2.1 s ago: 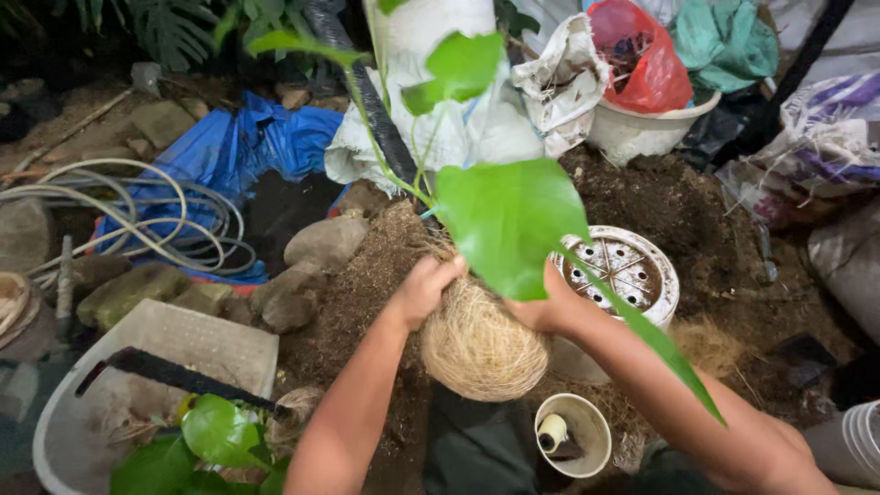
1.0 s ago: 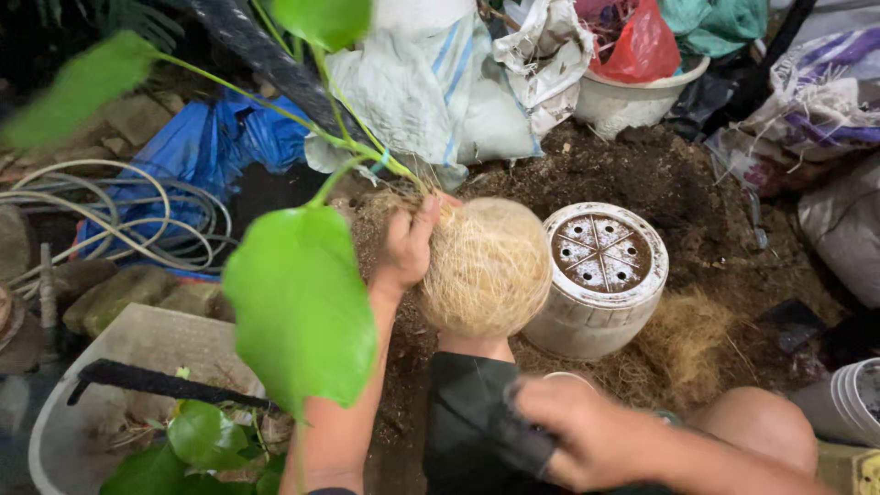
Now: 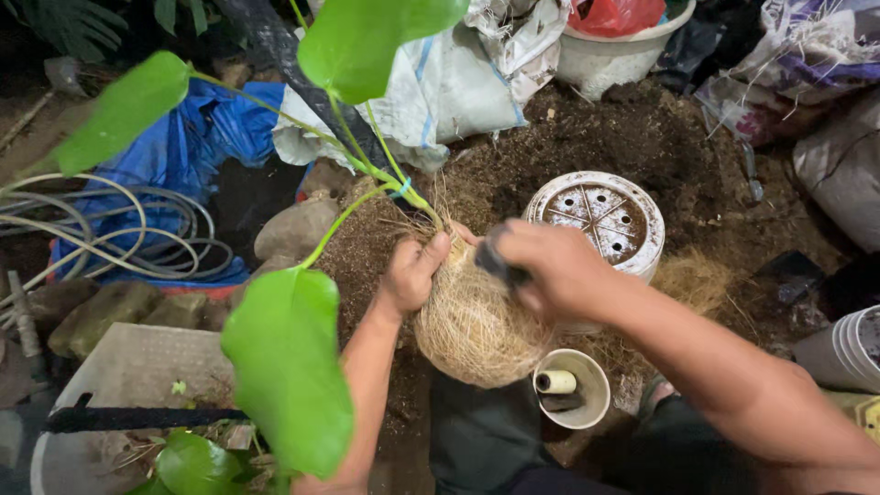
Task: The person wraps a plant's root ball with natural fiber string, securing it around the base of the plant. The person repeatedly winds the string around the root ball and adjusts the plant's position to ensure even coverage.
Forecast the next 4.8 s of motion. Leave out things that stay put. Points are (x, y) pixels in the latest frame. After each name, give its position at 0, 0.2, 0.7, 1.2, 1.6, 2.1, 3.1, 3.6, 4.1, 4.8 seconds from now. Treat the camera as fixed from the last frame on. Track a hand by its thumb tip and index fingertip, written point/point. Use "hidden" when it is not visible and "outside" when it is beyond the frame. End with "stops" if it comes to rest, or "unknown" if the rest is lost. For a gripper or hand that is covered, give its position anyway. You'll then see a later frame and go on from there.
leafy plant with fiber-wrapped root ball and black pole: (478, 323) (476, 327) (492, 346) (485, 266) (504, 317) (481, 273) (487, 317) (481, 335) (496, 278) (507, 312)
dark spool of thin string: (500, 260) (481, 251) (494, 197) (502, 428) (498, 168) (500, 406) (501, 219) (473, 238) hidden hidden
left hand: (444, 237)/(471, 241) (443, 253)/(453, 246) (442, 289)/(462, 278) (433, 215)/(452, 207) (472, 266)/(483, 243) (449, 222)/(462, 208) (454, 260)/(473, 247) (446, 275)/(445, 265) (433, 227)/(443, 205) (450, 260)/(458, 234)
right hand: (517, 296)/(494, 274) (486, 267)/(470, 256) (493, 217)/(484, 208) (523, 448)/(510, 427) (495, 182)/(484, 170) (530, 417)/(515, 395) (507, 239)/(495, 228) (481, 248)/(463, 238) (498, 346)/(489, 329) (496, 232)/(489, 223)

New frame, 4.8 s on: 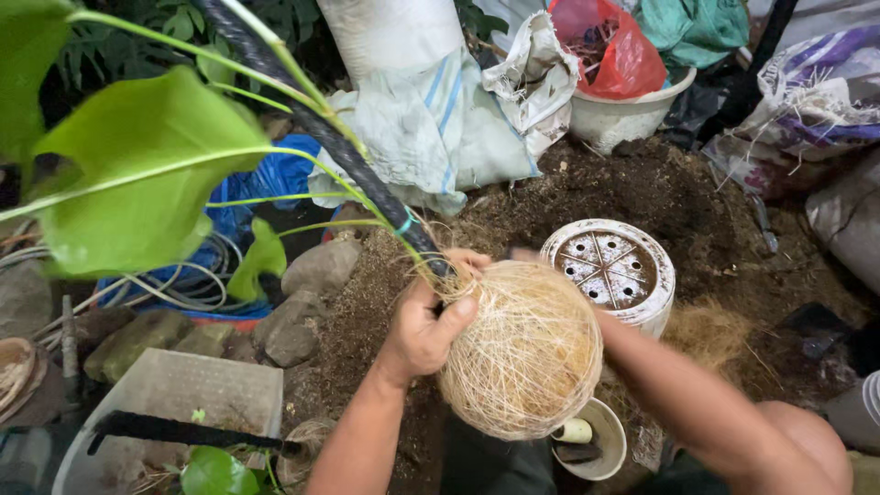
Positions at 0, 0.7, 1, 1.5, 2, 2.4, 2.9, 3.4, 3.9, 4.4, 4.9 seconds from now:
leafy plant with fiber-wrapped root ball and black pole: (521, 351) (504, 354) (490, 370) (515, 378) (487, 285) (511, 339) (506, 290) (522, 346) (503, 310) (509, 318) (507, 337)
dark spool of thin string: hidden (510, 257) (485, 281) (506, 255) (533, 478) (520, 172) (509, 468) (498, 249) (525, 382) (518, 303) (513, 240)
left hand: (469, 300)/(477, 276) (479, 306)/(481, 283) (457, 317)/(453, 300) (455, 328)/(465, 302) (458, 241)/(453, 227) (480, 292)/(478, 274) (470, 248)/(471, 234) (466, 297)/(480, 276) (476, 275)/(477, 261) (471, 267)/(478, 250) (486, 276)/(484, 267)
right hand: (512, 274)/(505, 266) (517, 280)/(507, 264) (492, 293)/(477, 280) (500, 258)/(491, 252) (519, 474)/(532, 464) (519, 192)/(504, 186) (519, 474)/(511, 454) (505, 271)/(499, 269) (555, 400)/(540, 382) (506, 352)/(493, 328) (517, 256)/(507, 248)

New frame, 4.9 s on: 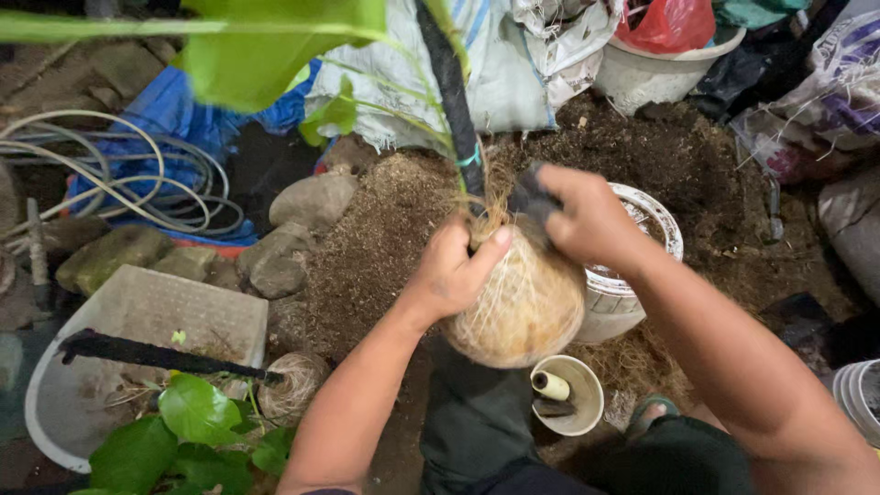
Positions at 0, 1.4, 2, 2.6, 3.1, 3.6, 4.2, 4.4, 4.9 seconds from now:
leafy plant with fiber-wrapped root ball and black pole: (516, 300) (514, 337) (513, 261) (532, 304) (513, 301) (528, 277) (533, 291) (522, 285) (500, 311)
dark spool of thin string: (533, 197) (519, 221) (507, 427) (530, 335) (551, 255) (507, 383) (540, 192) (538, 206) (529, 247)
left hand: (503, 233)/(500, 222) (478, 285)/(483, 273) (493, 223)/(486, 208) (494, 250)/(502, 220) (515, 245)/(509, 221) (495, 228)/(494, 206) (505, 240)/(514, 218) (501, 234)/(509, 214) (491, 263)/(494, 240)
right hand: (535, 215)/(526, 206) (519, 232)/(516, 227) (523, 436)/(517, 417) (525, 285)/(517, 270) (572, 285)/(553, 255) (517, 393)/(511, 372) (536, 196)/(530, 198) (510, 341)/(503, 319) (526, 255)/(521, 241)

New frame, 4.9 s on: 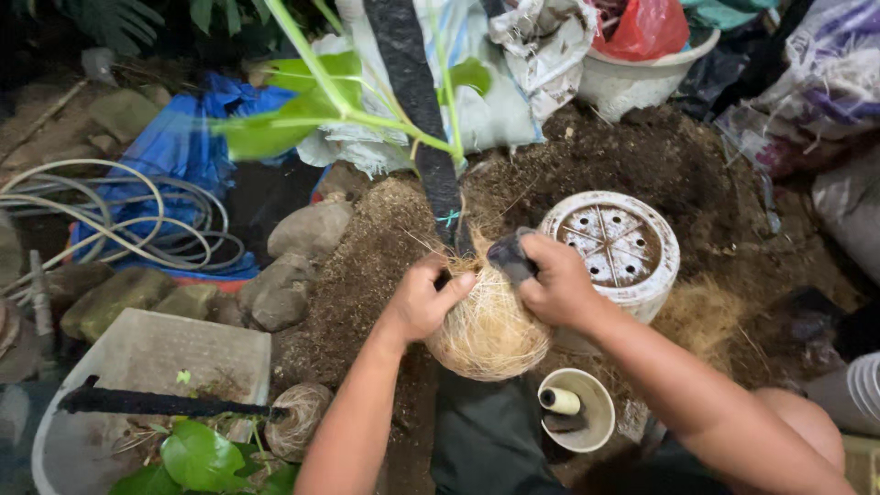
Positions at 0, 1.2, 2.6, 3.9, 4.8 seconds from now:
leafy plant with fiber-wrapped root ball and black pole: (488, 323) (505, 277) (511, 296) (499, 287) (505, 290)
dark spool of thin string: (512, 257) (515, 372) hidden (520, 307) (512, 418)
left hand: (474, 276)/(477, 253) (469, 240)/(467, 228) (465, 247)/(470, 230) (485, 246)/(474, 241) (480, 240)/(459, 246)
right hand: (509, 265)/(503, 253) (536, 395)/(527, 373) (504, 255)/(496, 246) (541, 325)/(523, 300) (517, 429)/(520, 412)

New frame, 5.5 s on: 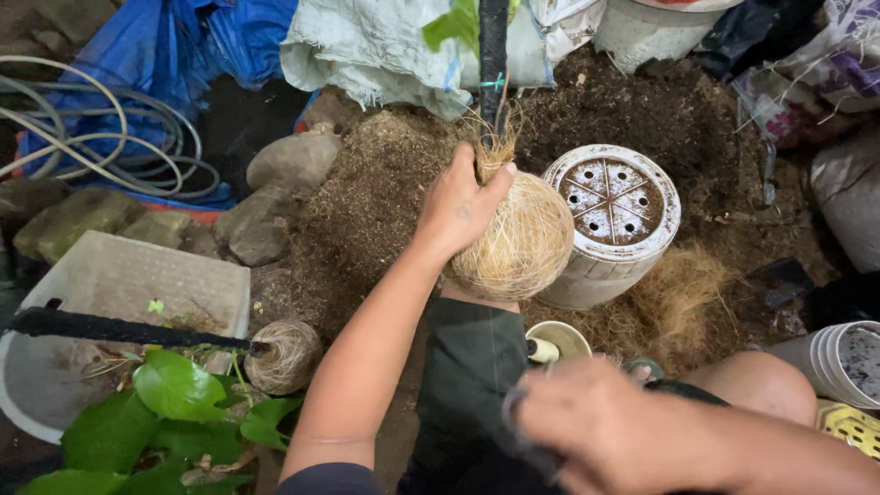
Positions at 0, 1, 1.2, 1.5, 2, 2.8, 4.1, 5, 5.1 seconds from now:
leafy plant with fiber-wrapped root ball and black pole: (512, 237) (507, 236) (511, 241) (506, 240) (497, 216) (500, 235) (509, 269) (519, 305) (535, 290)
dark spool of thin string: (524, 433) (572, 211) (546, 154) (530, 230) (506, 344) (540, 231) (555, 221) (519, 146) (516, 159)
left hand: (506, 171)/(477, 169) (515, 169)/(484, 164) (514, 175)/(485, 169) (503, 180)/(501, 165) (473, 137)/(460, 162) (510, 166)/(490, 173) (494, 211)/(512, 195) (481, 251)/(484, 222) (493, 231)/(499, 203)
right hand: (559, 456)/(541, 423) (585, 230)/(576, 205) (549, 169)/(541, 158) (517, 197)/(511, 184) (517, 343)/(514, 329) (565, 255)/(552, 231) (564, 244)/(559, 221) (510, 162)/(503, 158) (510, 179)/(501, 174)

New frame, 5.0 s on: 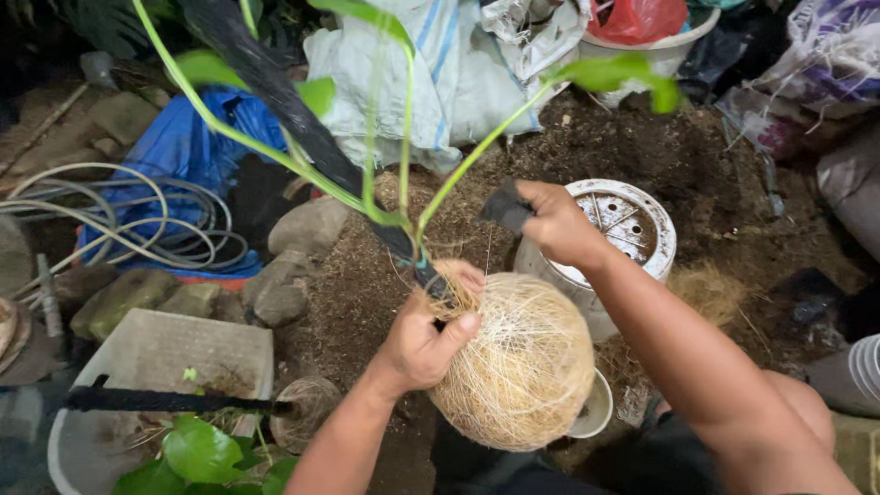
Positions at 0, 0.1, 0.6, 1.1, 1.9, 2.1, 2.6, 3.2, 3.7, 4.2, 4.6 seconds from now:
leafy plant with fiber-wrapped root ball and black pole: (513, 363) (524, 349) (506, 275) (515, 305) (511, 324) (493, 288) (514, 346) (492, 315) (483, 342) (516, 344) (498, 290)
dark spool of thin string: (506, 208) (507, 217) (552, 399) (535, 401) (513, 403) (508, 403) (505, 192) (545, 375) (489, 284) (505, 216) (514, 439)
left hand: (472, 314)/(473, 286) (478, 297)/(482, 270) (483, 221)/(476, 204) (479, 243)/(486, 221) (452, 255)/(476, 236) (431, 220)/(457, 210) (469, 274)/(485, 256) (469, 256)/(485, 246) (466, 291)/(447, 265) (459, 290)/(471, 267) (464, 240)/(466, 225)
right hand: (499, 223)/(493, 219) (503, 236)/(495, 232) (569, 420)/(549, 385) (505, 313)/(494, 290) (505, 291)/(500, 291) (511, 418)/(503, 407) (515, 220)/(498, 216) (578, 400)/(562, 372) (503, 299)/(487, 280) (520, 235)/(514, 223) (518, 453)/(522, 437)

